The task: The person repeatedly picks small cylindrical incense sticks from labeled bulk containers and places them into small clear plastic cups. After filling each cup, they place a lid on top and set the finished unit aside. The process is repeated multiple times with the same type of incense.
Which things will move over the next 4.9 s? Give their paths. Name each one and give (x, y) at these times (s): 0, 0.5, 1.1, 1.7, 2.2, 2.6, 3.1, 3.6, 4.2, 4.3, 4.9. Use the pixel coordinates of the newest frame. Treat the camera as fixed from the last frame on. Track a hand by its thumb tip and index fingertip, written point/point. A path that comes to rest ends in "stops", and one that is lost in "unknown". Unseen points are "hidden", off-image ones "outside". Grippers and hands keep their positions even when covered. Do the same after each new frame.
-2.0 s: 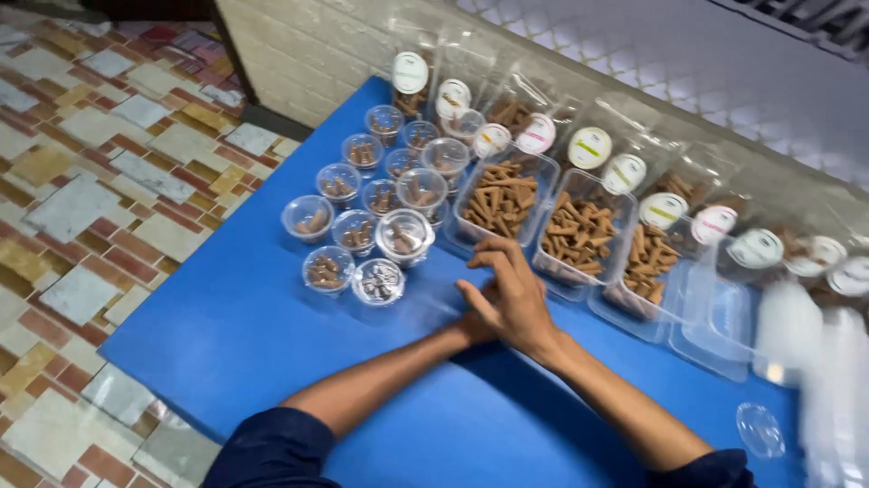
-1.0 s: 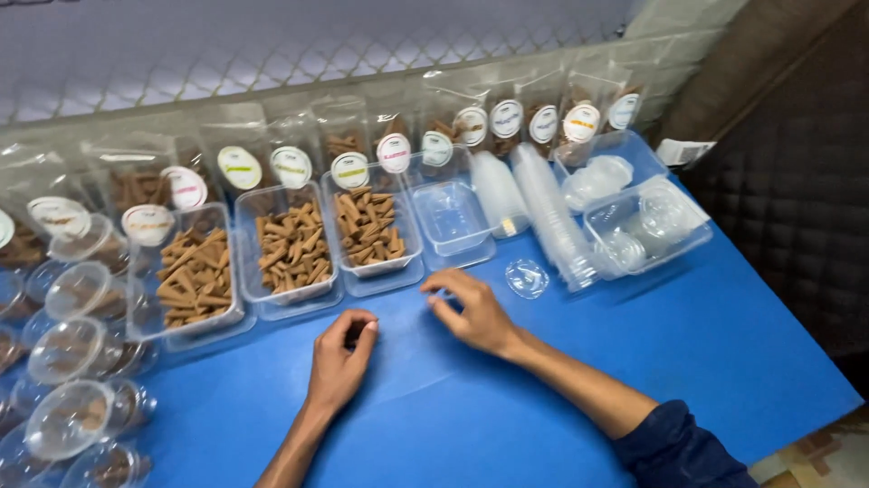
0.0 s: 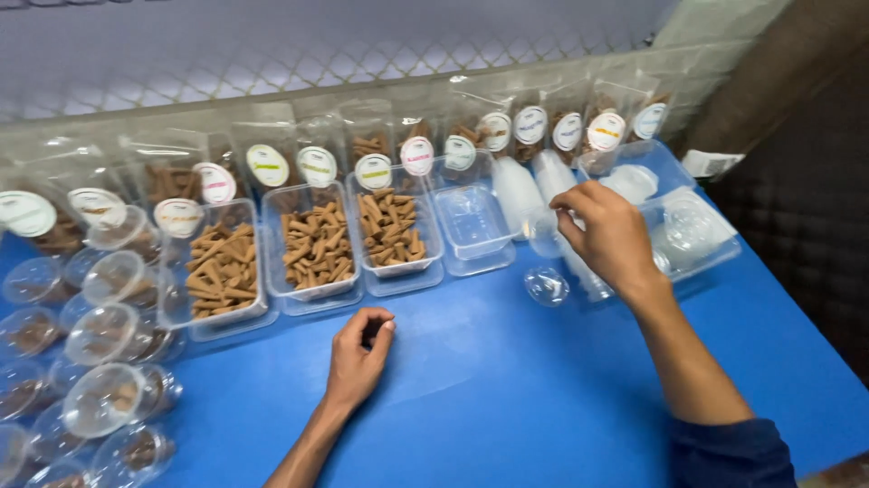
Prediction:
small clear plastic cup: (546, 233) (385, 316) (388, 313) (386, 313) (386, 313) (386, 313) (387, 312) (379, 315) (380, 314) stops
brown incense cone: hidden hidden hidden hidden hidden hidden (370, 239) hidden hidden hidden (373, 312)
left hand: (390, 321)/(392, 319) (400, 345)/(364, 283) (396, 344)/(374, 288) (393, 343)/(371, 290) stops
right hand: (557, 217)/(551, 206) (399, 300)/(386, 289) (393, 295)/(383, 289) (398, 204)/(395, 195) (394, 217)/(401, 202) (391, 215)/(399, 209) (382, 233)/(370, 230) (379, 306)/(381, 304) (378, 304)/(381, 305) (378, 303)/(381, 303) (394, 200)/(389, 193)

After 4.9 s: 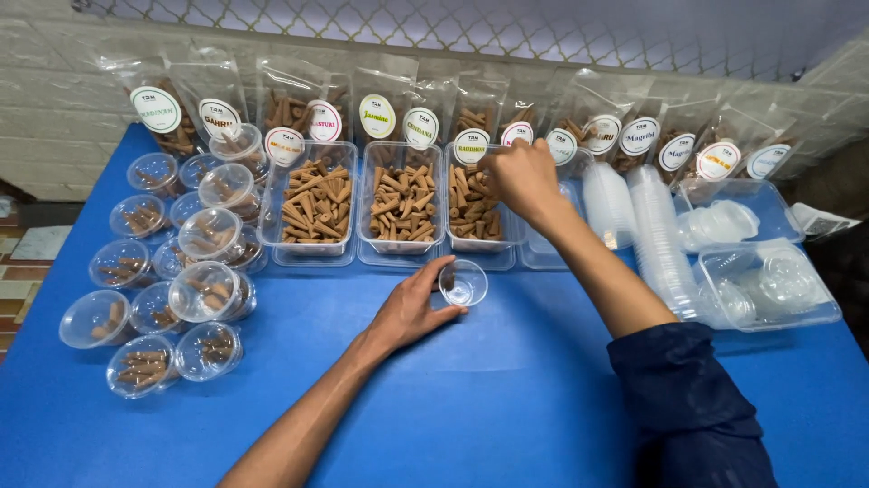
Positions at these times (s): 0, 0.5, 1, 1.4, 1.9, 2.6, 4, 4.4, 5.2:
brown incense cone: hidden hidden (497, 169) (468, 271) (461, 280) stops
right hand: (489, 180)/(486, 172) (486, 180)/(479, 179) (500, 170)/(495, 167) (477, 267)/(476, 264) (465, 274)/(470, 277) (465, 271)/(473, 275) (473, 192)/(466, 175) (479, 201)/(477, 180) (487, 274)/(484, 271)

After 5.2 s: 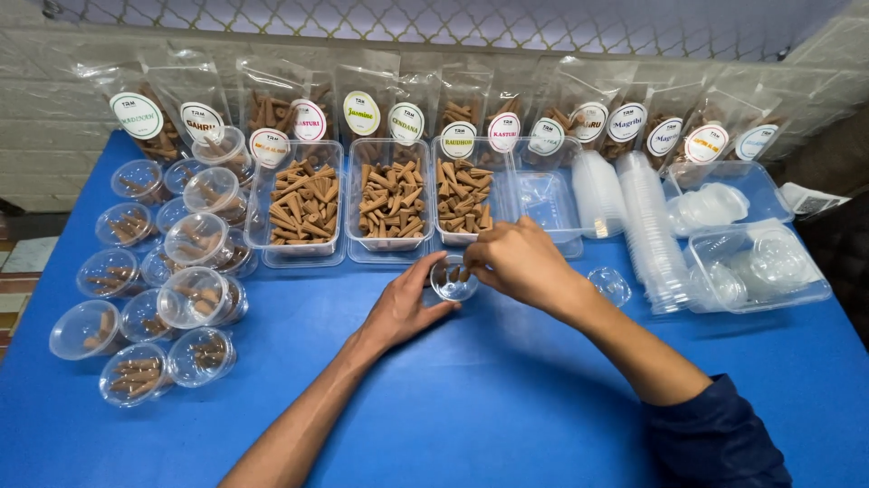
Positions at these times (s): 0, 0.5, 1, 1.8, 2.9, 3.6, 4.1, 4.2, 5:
brown incense cone: hidden hidden hidden hidden (457, 270) (457, 283) (459, 286) (465, 292) (465, 292)
right hand: (476, 268)/(473, 265) (467, 281)/(469, 273) (465, 285)/(467, 276) (467, 191)/(462, 186) (467, 267)/(464, 265) (466, 290)/(463, 289) (465, 285)/(463, 286) (469, 271)/(467, 271) (478, 183)/(470, 171)

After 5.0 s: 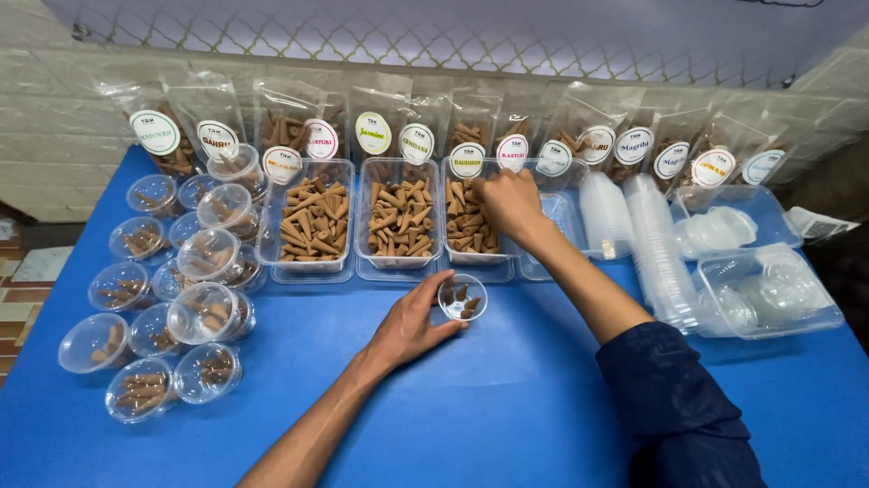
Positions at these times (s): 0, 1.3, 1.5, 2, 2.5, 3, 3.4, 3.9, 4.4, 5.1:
small clear plastic cup: (462, 298) (454, 295) (454, 294) (453, 294) (494, 300) (554, 292) (556, 291) (558, 290) (511, 293) (462, 296)
round clear plastic lid: hidden hidden hidden hidden hidden hidden (734, 214) (760, 196) (564, 217) (473, 245)
left hand: (460, 330)/(454, 272) (457, 327)/(453, 272) (457, 327)/(453, 272) (457, 326)/(453, 271) (497, 329)/(492, 273) (560, 321)/(552, 266) (562, 319)/(553, 265) (564, 318)/(554, 263) (514, 321)/(506, 266) (460, 305)/(439, 266)
right hand: (486, 204)/(477, 192) (461, 309)/(461, 306) (459, 312)/(461, 307) (460, 316)/(457, 309) (559, 279)/(558, 276) (736, 220)/(739, 208) (726, 228)/(738, 205) (782, 184)/(780, 179) (587, 225)/(575, 232) (488, 254)/(480, 235)

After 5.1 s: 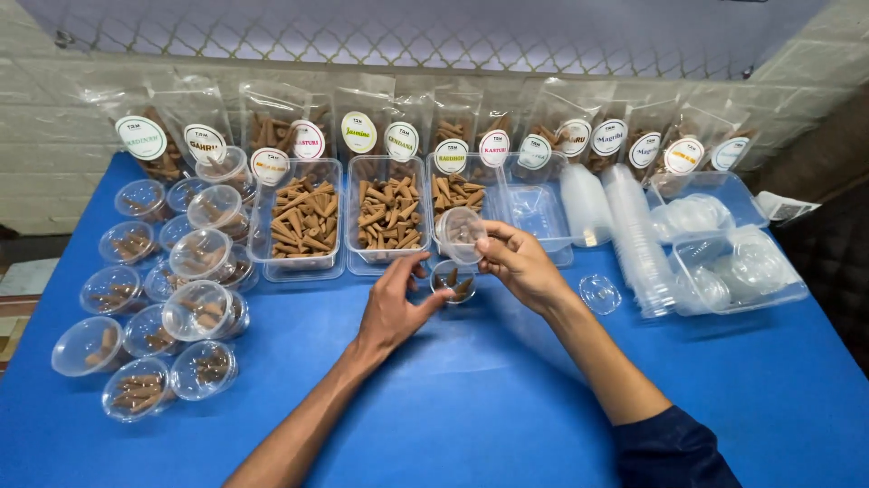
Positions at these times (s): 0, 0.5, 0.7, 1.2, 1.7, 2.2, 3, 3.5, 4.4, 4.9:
round clear plastic lid: (462, 235) (451, 250) (456, 248) (455, 277) (453, 276) (457, 273) (453, 275) (457, 271) (459, 256) (462, 260)
round clear plastic lid: hidden (464, 331) (464, 331) (467, 329) (606, 265) (713, 205) hidden hidden hidden hidden
left hand: (451, 292)/(429, 255) (424, 245)/(436, 244) (426, 248)/(438, 246) (434, 265)/(441, 266) (429, 270)/(437, 271) (435, 271)/(442, 274) (431, 263)/(434, 269) (435, 260)/(444, 275) (453, 227)/(456, 249) (456, 229)/(462, 249)
right hand: (476, 242)/(468, 225) (444, 279)/(456, 212) (457, 266)/(458, 215) (466, 365)/(473, 329) (557, 282)/(559, 277) (709, 194)/(714, 192) (472, 268)/(468, 262) (480, 255)/(470, 249) (467, 238)/(458, 251) (469, 240)/(462, 257)

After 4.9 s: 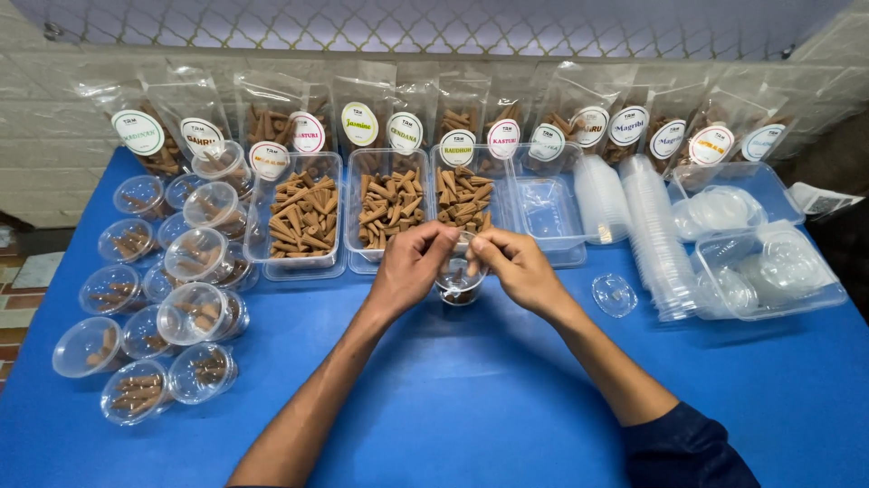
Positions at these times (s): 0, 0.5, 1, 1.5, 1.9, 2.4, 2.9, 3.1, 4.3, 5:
round clear plastic lid: (460, 262) (465, 256) (464, 262) (466, 250) (468, 264) (461, 273) (466, 267) (468, 268) (470, 268) (502, 236)
left hand: (454, 229)/(461, 250) (453, 236)/(453, 256) (450, 236)/(447, 265) (453, 238)/(446, 262) (454, 235)/(448, 269) (458, 243)/(443, 269) (461, 240)/(451, 266) (461, 239)/(454, 270) (458, 236)/(453, 273) (455, 280)/(436, 260)
right hand: (469, 240)/(461, 258) (477, 233)/(469, 248) (476, 231)/(466, 253) (477, 235)/(467, 243) (482, 231)/(476, 260) (470, 249)/(463, 256) (476, 237)/(472, 259) (479, 235)/(475, 263) (482, 229)/(475, 263) (515, 226)/(511, 203)

